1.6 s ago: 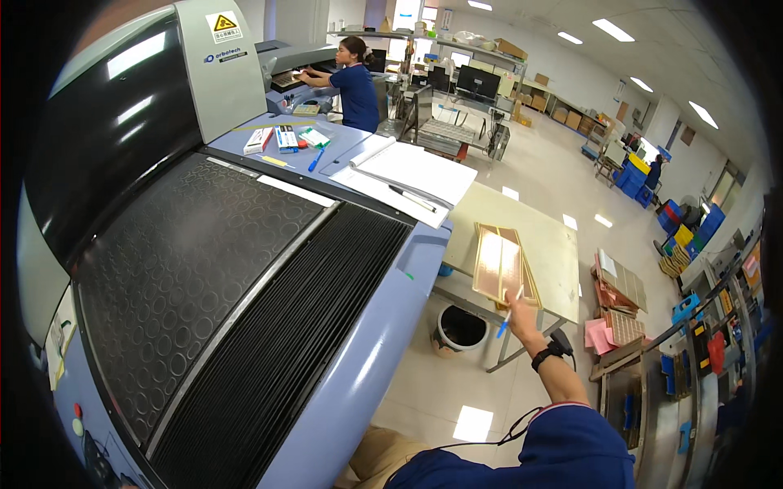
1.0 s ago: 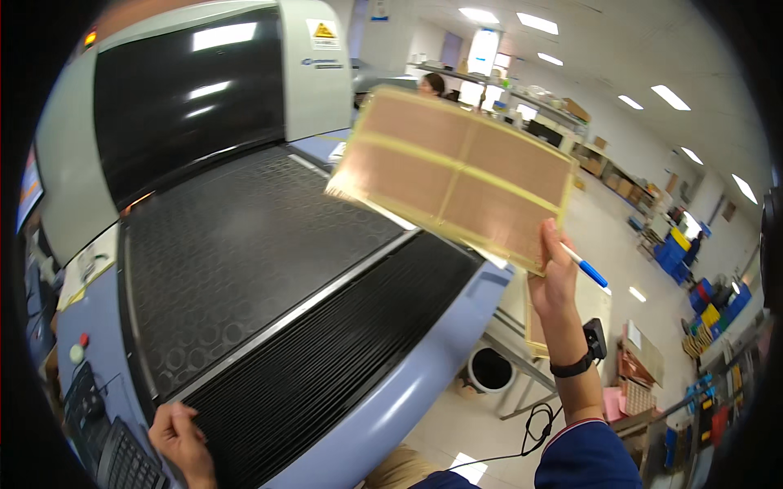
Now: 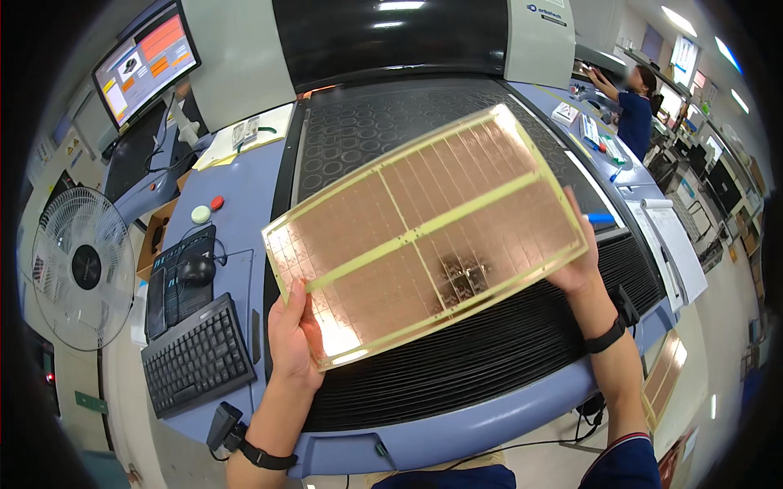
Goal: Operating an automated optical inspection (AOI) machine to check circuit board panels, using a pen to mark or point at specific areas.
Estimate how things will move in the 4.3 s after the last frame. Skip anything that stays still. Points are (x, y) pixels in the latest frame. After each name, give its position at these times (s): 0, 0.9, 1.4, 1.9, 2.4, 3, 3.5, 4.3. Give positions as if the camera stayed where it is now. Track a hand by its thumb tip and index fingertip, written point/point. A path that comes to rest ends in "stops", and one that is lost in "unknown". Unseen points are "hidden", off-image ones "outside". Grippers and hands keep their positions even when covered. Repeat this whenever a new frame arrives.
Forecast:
copper circuit board panel: (411, 236) (444, 215) (393, 230) (393, 236) (388, 231) (390, 232) (390, 232) hidden
white pen with blue cap: (590, 219) (495, 256) (474, 283) (469, 291) (458, 284) (453, 281) (437, 287) (395, 331)
left hand: (293, 280)/(311, 269) (345, 303)/(327, 262) (344, 313)/(315, 280) (332, 309)/(307, 288) (263, 366)/(230, 336) (238, 387)/(220, 371) (365, 360)/(363, 342) (360, 300)/(362, 285)
right hand: (552, 207)/(512, 205) (471, 256)/(471, 243) (453, 285)/(459, 252) (447, 298)/(453, 265) (438, 307)/(442, 269) (435, 303)/(440, 266) (412, 295)/(408, 262) (375, 326)/(369, 315)

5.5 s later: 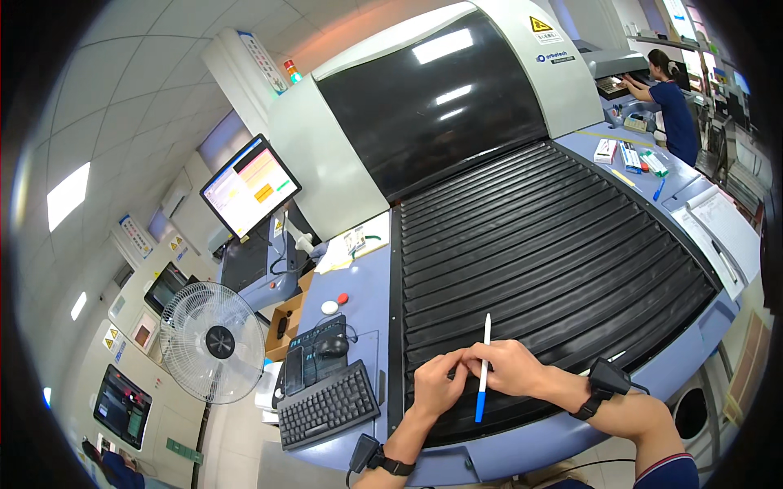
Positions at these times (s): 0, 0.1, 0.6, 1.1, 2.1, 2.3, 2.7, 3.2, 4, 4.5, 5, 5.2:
copper circuit board panel: (475, 305) (475, 305) (475, 305) (475, 305) (475, 305) (475, 305) (475, 305) (475, 305) (475, 305) (491, 278) (512, 287) (502, 289)
white pen with blue cap: (485, 368) (485, 368) (492, 371) (514, 342) (508, 364) (506, 365) (507, 365) (505, 368) (525, 335) (537, 300) (553, 296) (535, 314)
left hand: (463, 361)/(466, 349) (464, 361)/(467, 350) (471, 365)/(475, 353) (473, 366)/(475, 353) (479, 374)/(481, 362) (479, 375)/(481, 363) (480, 375)/(481, 362) (479, 374)/(481, 363) (435, 358)/(405, 330) (440, 353)/(413, 328) (485, 373)/(470, 343) (478, 369)/(474, 349)
right hand: (472, 368)/(468, 360) (472, 368)/(470, 361) (478, 371)/(475, 362) (503, 347)/(498, 339) (490, 365)/(490, 360) (490, 368)/(490, 362) (490, 366)/(494, 363) (489, 369)/(491, 364) (508, 327)/(507, 305) (523, 299)/(527, 281) (528, 298)/(527, 296) (518, 308)/(515, 304)

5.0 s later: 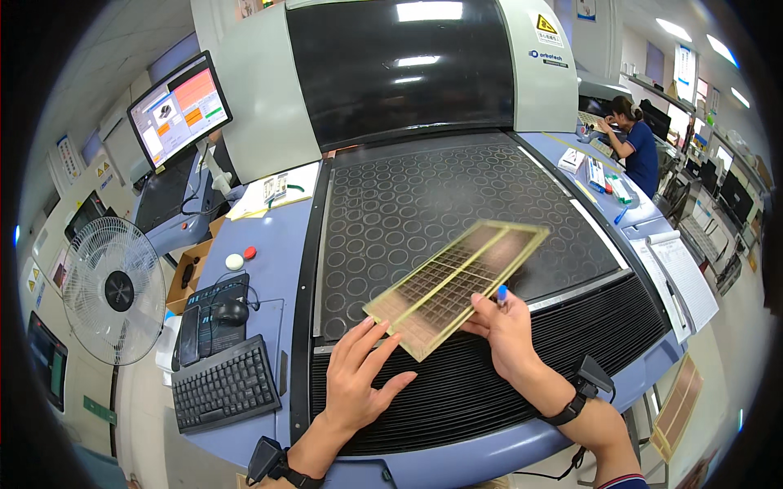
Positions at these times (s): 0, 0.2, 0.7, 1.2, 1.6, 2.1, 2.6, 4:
copper circuit board panel: (455, 278) (443, 277) (407, 283) (407, 282) (409, 288) (405, 290) stops
white pen with blue cap: (502, 297) (477, 314) (462, 333) (459, 347) (460, 355) (459, 345) (453, 348) (451, 370)
left hand: (411, 374)/(397, 337) (403, 368)/(400, 345) (372, 352)/(346, 322) (377, 357)/(347, 328) (375, 358)/(347, 330) (360, 347)/(335, 327) (349, 355)/(325, 336) (408, 362)/(407, 350)
right hand: (473, 294)/(470, 290) (459, 304)/(453, 297) (447, 328)/(453, 299) (444, 344)/(453, 313) (443, 357)/(454, 326) (443, 348)/(453, 321) (436, 358)/(456, 335) (426, 376)/(419, 355)

